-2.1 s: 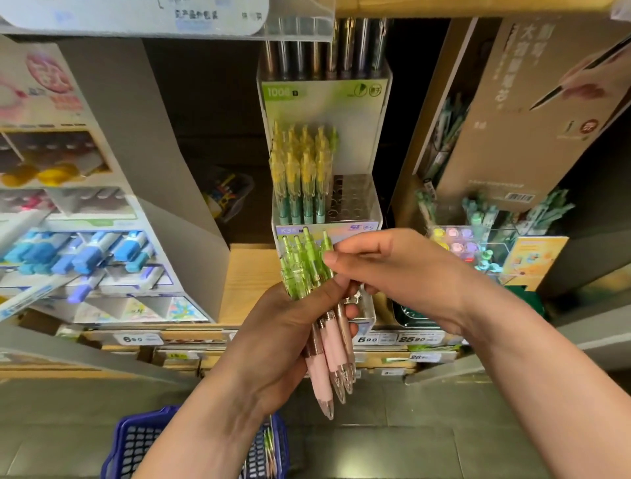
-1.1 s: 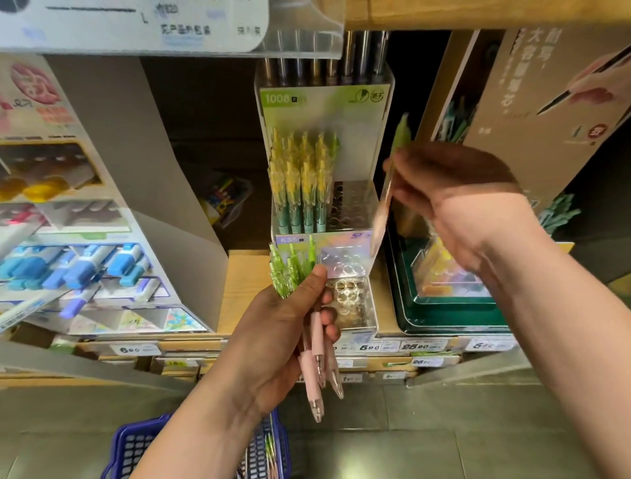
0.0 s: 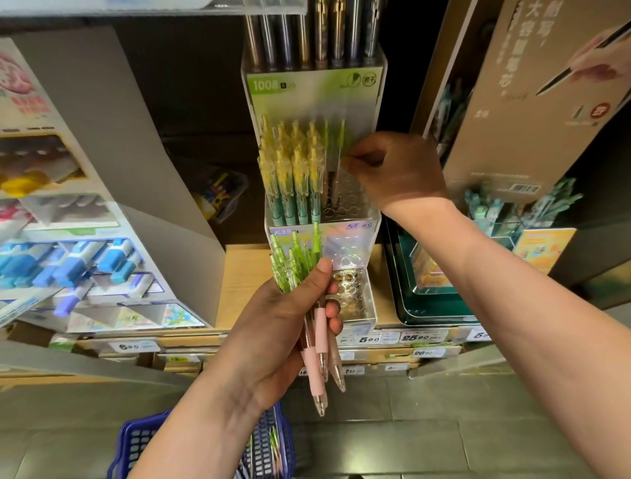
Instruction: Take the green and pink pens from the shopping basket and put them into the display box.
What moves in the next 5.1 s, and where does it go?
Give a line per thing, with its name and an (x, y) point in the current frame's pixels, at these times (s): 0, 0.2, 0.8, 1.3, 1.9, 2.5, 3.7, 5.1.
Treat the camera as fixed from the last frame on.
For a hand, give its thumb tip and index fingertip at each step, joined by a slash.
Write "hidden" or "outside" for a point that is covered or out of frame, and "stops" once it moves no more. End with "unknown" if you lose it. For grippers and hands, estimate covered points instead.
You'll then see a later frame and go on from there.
first bunch of green and pink pens: (311, 318) (309, 314) (310, 312) (317, 314) (318, 311) (324, 315) (320, 316) (307, 322)
green and pink pen: (319, 301) (319, 297) (329, 244) (365, 121) (350, 157) (352, 154) (352, 154) hidden
green and pink pen: hidden hidden hidden hidden hidden (346, 239) (365, 153) (365, 153)
left hand: (338, 267)/(339, 285) (337, 267)/(338, 282) (325, 251)/(344, 272) (342, 269)/(348, 270) (343, 268)/(348, 267) (349, 268)/(365, 271) (344, 275)/(357, 269) (335, 272)/(335, 273)
right hand: (342, 159)/(344, 159) (317, 209)/(329, 224) (341, 206)/(336, 198) (377, 107)/(369, 93) (349, 166)/(358, 178) (344, 194)/(343, 196) (326, 213)/(333, 229) (362, 114)/(360, 104)

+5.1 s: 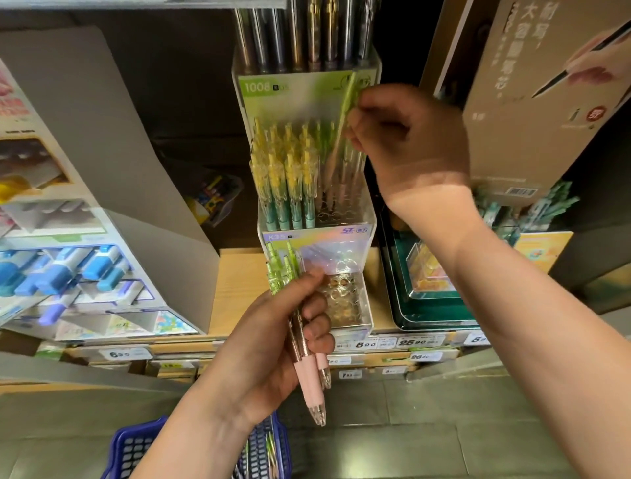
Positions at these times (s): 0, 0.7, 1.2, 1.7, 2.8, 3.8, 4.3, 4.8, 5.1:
first bunch of green and pink pens: (300, 331) (298, 330) (297, 318) (304, 324) (313, 312) (310, 317) stops
green and pink pen: (339, 136) (320, 178) (320, 173) stops
green and pink pen: hidden (315, 303) (314, 285) (358, 127) (333, 171) stops
green and pink pen: hidden hidden hidden hidden (330, 305) (327, 309) (331, 272) (381, 117) (360, 128)
left hand: (329, 279)/(329, 279) (320, 277)/(338, 271) (309, 263)/(338, 265) (317, 264)/(330, 263) (327, 256)/(338, 260) (322, 261)/(340, 265) (325, 263)/(353, 277) (318, 251)/(331, 268) (321, 259)/(335, 271)
right hand: (355, 116)/(354, 106) (326, 185)/(325, 197) (313, 243)/(310, 241) (371, 111)/(365, 110) (341, 180)/(345, 174) (325, 172)/(338, 192) (323, 208)/(326, 233) (389, 98)/(388, 89) (369, 107)/(360, 105)

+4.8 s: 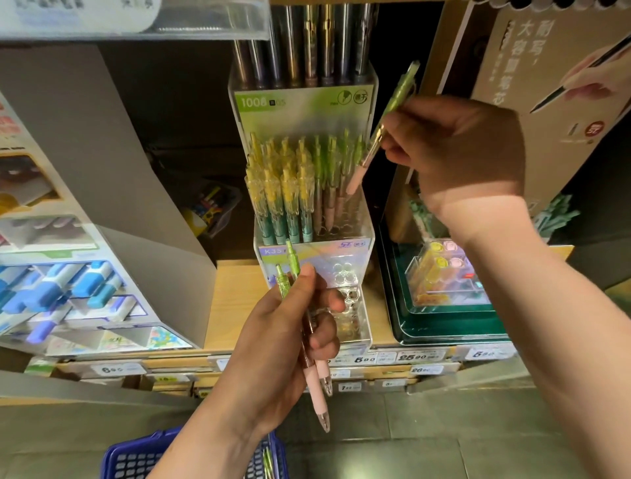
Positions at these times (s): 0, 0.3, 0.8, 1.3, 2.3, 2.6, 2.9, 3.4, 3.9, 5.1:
green and pink pen: (380, 133) (358, 144) (344, 181) (344, 180) (344, 180) (344, 180) (344, 180) hidden hidden hidden
green and pink pen: (310, 316) (311, 318) (319, 315) (328, 289) (359, 185) (358, 181) (358, 181) (358, 181) hidden hidden
green and pink pen: (304, 348) (304, 349) (307, 346) (315, 341) (321, 331) (329, 293) (324, 282) (335, 163) (320, 192) hidden
left hand: (316, 268)/(330, 284) (319, 276)/(334, 287) (328, 280)/(346, 273) (331, 273)/(358, 284) (328, 301)/(327, 277) (337, 282)/(339, 261) (331, 267)/(335, 257) (327, 270)/(321, 259) (309, 283)/(312, 271) outside
right hand: (387, 115)/(386, 106) (367, 123)/(358, 121) (342, 168)/(345, 171) (318, 248)/(326, 255) (366, 170)/(362, 166) (345, 214)/(345, 226) (334, 244)/(333, 237) (349, 135)/(345, 130) (324, 182)/(324, 180) outside

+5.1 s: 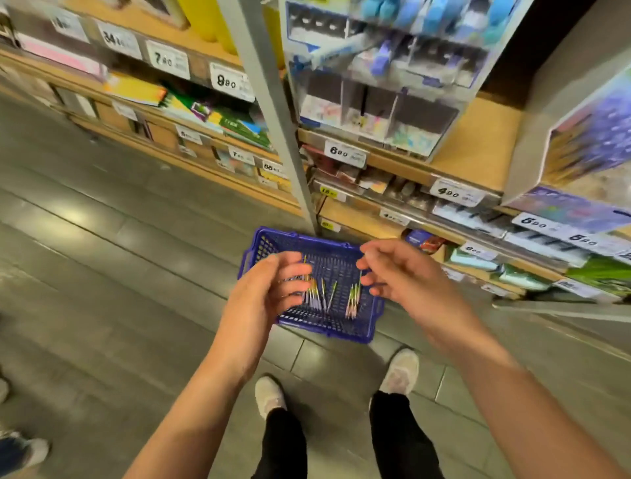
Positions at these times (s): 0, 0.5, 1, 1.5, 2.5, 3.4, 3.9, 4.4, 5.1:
second bunch of green and pink pens: (353, 301) (353, 301) (353, 301) (353, 301) (303, 284) (313, 280) stops
green and pink pen: hidden hidden hidden (332, 288) (336, 293) (313, 287) hidden hidden hidden
green and pink pen: hidden hidden hidden hidden hidden hidden (342, 303) (322, 279) (313, 279)
left hand: (279, 255)/(299, 259) (292, 285)/(301, 287) (319, 289)/(323, 293) (323, 278)/(324, 283) (309, 277)/(312, 278) (313, 275)/(316, 278) (316, 275)/(319, 276) (314, 274)/(316, 273) (314, 273)/(313, 269)
right hand: (362, 255)/(354, 254) (318, 298)/(317, 299) (347, 303)/(350, 307) (341, 303)/(344, 300) (338, 292)/(344, 295) (311, 290)/(315, 291) (341, 301)/(345, 302) (320, 278)/(320, 280) (329, 279)/(334, 288)

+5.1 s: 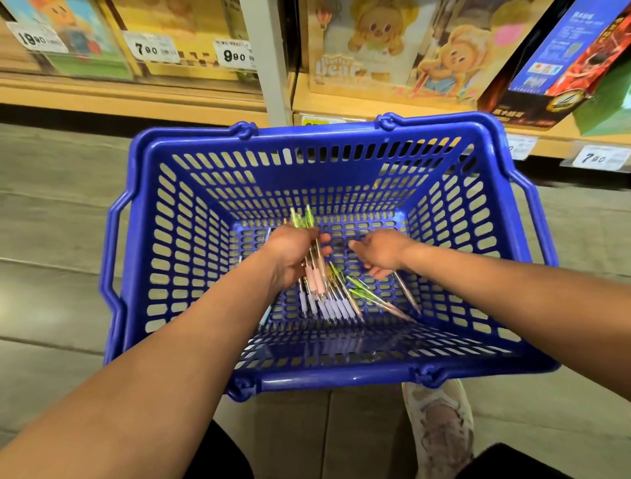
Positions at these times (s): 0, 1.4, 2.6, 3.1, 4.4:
second bunch of green and pink pens: (311, 255) (301, 257) (295, 253) (290, 251) (282, 253)
green and pink pen: (383, 305) (383, 305) (383, 305) (377, 295) (284, 258)
left hand: (317, 230)/(310, 229) (304, 230)/(308, 235) (301, 226)/(301, 235) (307, 232)/(301, 239) (293, 230)/(294, 241)
right hand: (349, 242)/(363, 261) (373, 290)/(383, 287) (304, 242)/(301, 245) (404, 297)/(399, 294) (351, 279)/(357, 279)

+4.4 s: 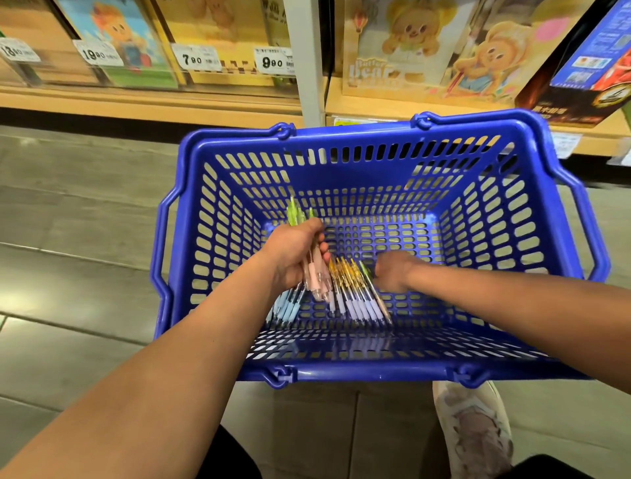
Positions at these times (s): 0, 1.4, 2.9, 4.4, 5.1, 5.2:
green and pink pen: (376, 292) (369, 229) hidden hidden hidden hidden
left hand: (325, 228)/(326, 238) (335, 215)/(340, 218) unknown
right hand: (380, 279)/(385, 279) (366, 238)/(362, 231) unknown

